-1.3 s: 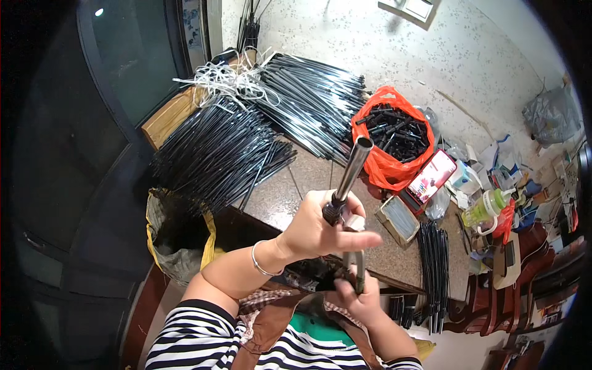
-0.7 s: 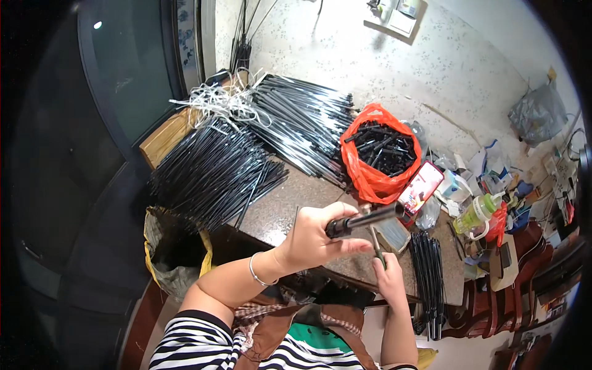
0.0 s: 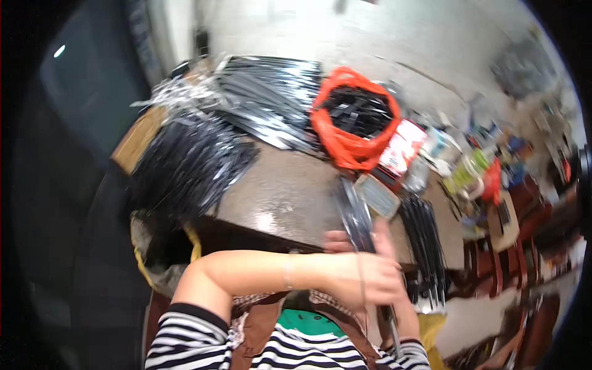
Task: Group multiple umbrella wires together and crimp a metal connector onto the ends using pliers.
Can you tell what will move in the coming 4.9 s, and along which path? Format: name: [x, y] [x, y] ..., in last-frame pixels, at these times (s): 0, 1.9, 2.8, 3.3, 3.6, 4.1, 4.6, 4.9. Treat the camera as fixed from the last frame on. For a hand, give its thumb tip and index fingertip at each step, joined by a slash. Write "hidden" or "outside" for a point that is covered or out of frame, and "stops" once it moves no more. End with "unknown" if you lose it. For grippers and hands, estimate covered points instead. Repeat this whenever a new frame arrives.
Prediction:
assembled umbrella frame: [364, 242] [453, 263] stops
bundle of black umbrella ribs: hidden [268, 129] [324, 121] [365, 194] [322, 212] [328, 204] [335, 194] [299, 196]
left hand: [369, 321]/[402, 294] [265, 155]/[259, 147] [344, 145]/[339, 142] [315, 250]/[321, 245] [319, 274]/[314, 291] [323, 301]/[318, 303] [306, 211]/[319, 221] [308, 146]/[318, 144]
right hand: [392, 225]/[360, 232] [414, 214]/[419, 200] [381, 189]/[400, 154] [394, 166]/[392, 159] [329, 209]/[345, 190] [342, 263]/[337, 272] [347, 283]/[337, 292] [320, 294]/[313, 298]

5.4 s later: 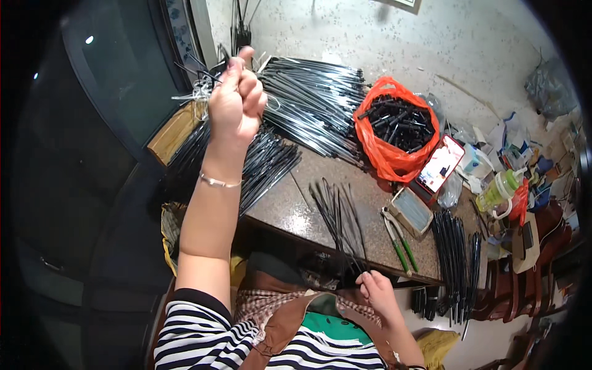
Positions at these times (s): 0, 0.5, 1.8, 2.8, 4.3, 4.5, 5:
bundle of black umbrella ribs: [338, 222] [330, 192] [344, 162] [306, 118] [373, 227] [365, 216] [351, 207]
single black umbrella rib: hidden hidden [398, 220] [301, 177] stops
left hand: [250, 72]/[269, 66] [333, 160]/[347, 164] [360, 185]/[366, 187] [315, 143]/[318, 146] [369, 285]/[380, 280] [360, 267]/[361, 247] [355, 221]/[363, 215]
right hand: [372, 283]/[365, 293] [342, 282]/[335, 288] [436, 210]/[438, 206] [410, 183]/[415, 172] [376, 202]/[372, 209] [367, 204]/[371, 202] [371, 204]/[385, 196]

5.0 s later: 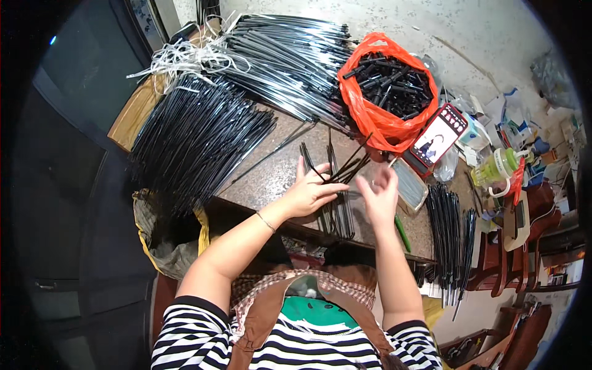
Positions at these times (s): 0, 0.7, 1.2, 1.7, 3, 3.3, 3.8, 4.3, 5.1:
bundle of black umbrella ribs: [335, 192] [327, 200] [329, 191] [345, 191] [353, 188] [362, 191] [345, 202] [347, 188] [347, 198]
left hand: [340, 209]/[351, 201] [350, 205]/[353, 203] [345, 207]/[353, 203] [356, 214]/[361, 211] [362, 212]/[375, 203] [367, 217]/[379, 211] [361, 231]/[368, 224] [364, 211]/[374, 208] [368, 210]/[377, 210]
right hand: [362, 191]/[379, 179] [427, 255]/[427, 245] [352, 213]/[371, 191] [367, 200]/[361, 181] [445, 180]/[453, 162] [380, 221]/[374, 187] [348, 194]/[353, 165] [453, 166]/[460, 148] [420, 197]/[424, 195]

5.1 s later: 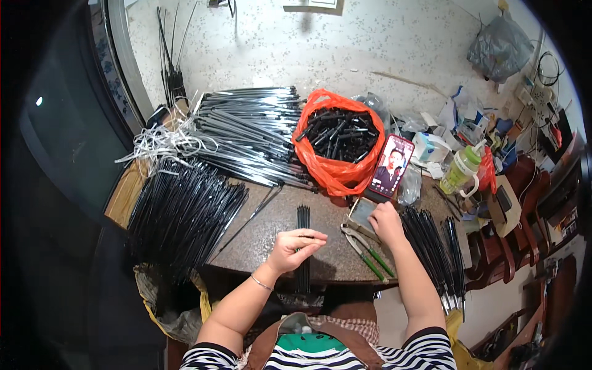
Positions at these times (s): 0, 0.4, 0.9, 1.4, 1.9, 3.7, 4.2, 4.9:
bundle of black umbrella ribs: [303, 248] [295, 247] [294, 247] [291, 247] [287, 260] [303, 285] [293, 291] [286, 294]
thin silver tie wire: hidden [319, 242] [310, 243] [317, 249] [306, 252] [298, 316] [279, 328] [273, 345]
left hand: [323, 253]/[329, 251] [317, 256]/[321, 252] [318, 261]/[321, 257] [317, 260]/[322, 255] [317, 268]/[320, 263] [314, 317]/[324, 283] [306, 320]/[314, 292] [299, 309]/[307, 292]
right hand: [377, 230]/[379, 227] [338, 254]/[332, 245] [330, 258]/[323, 247] [339, 262]/[327, 255] [329, 265]/[320, 261] [395, 205]/[395, 189] [385, 233]/[387, 231] [343, 276]/[339, 267]

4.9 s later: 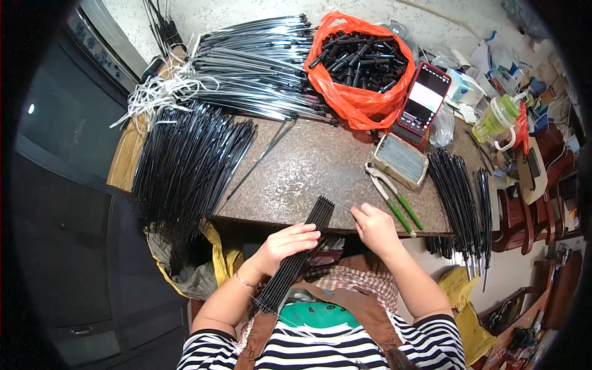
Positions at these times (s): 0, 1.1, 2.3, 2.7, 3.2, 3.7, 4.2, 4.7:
bundle of black umbrella ribs: [295, 254] [295, 257] [296, 259] [294, 257] [232, 193] [350, 137] [477, 155] [480, 225]
thin silver tie wire: [278, 316] [277, 317] [280, 318] [277, 314] [210, 175] [372, 107] hidden hidden
thin silver tie wire: [345, 207] [341, 209] [338, 209] [337, 207] [300, 205] [353, 187] [433, 159] hidden
left hand: [311, 272]/[321, 252] [313, 274]/[322, 253] [313, 268]/[322, 257] [307, 271]/[321, 254] [278, 217]/[296, 225] [369, 172]/[369, 175] [331, 108]/[331, 104] [302, 50]/outside
right hand: [364, 231]/[361, 221] [363, 236]/[360, 227] [357, 233]/[355, 226] [366, 228]/[360, 219] [398, 169]/[399, 148] [414, 148]/[407, 110] [502, 191]/[462, 147] [467, 237]/[479, 202]

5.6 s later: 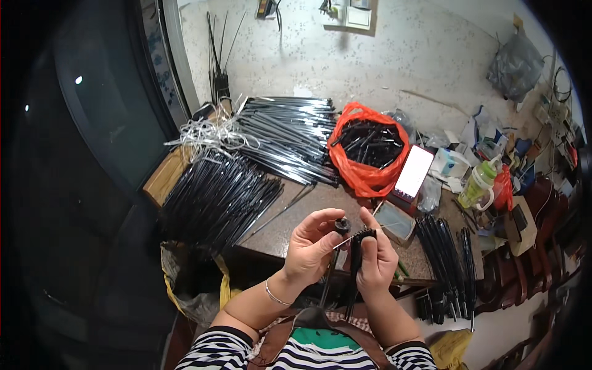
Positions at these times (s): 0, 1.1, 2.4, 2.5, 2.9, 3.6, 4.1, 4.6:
green-handled pliers: [400, 269] [400, 269] [400, 269] [400, 269] [400, 269] [400, 269] [387, 234] [364, 258]
bundle of black umbrella ribs: [359, 254] [395, 210] [385, 196] [373, 199] [339, 223] [325, 218] [329, 213] [311, 225]
metal umbrella shaft with black connector: [339, 240] [386, 197] [383, 168] [367, 172] [338, 210] [324, 214] [328, 207] [311, 218]
thin silver tie wire: [350, 239] [401, 192] [400, 155] [386, 175] [352, 214] [329, 221] hidden hidden
left hand: [345, 244]/[346, 218] [385, 219]/[404, 186] [389, 186]/[396, 163] [359, 183]/[382, 169] [365, 247]/[359, 226] [356, 239]/[341, 228] [357, 235]/[343, 225] [338, 240]/[328, 233]
right hand: [377, 245]/[369, 226] [410, 215]/[420, 170] [396, 197]/[393, 184] [383, 209]/[390, 195] [354, 238]/[361, 226] [417, 196]/[421, 182] [396, 257]/[406, 236] [376, 300]/[382, 293]

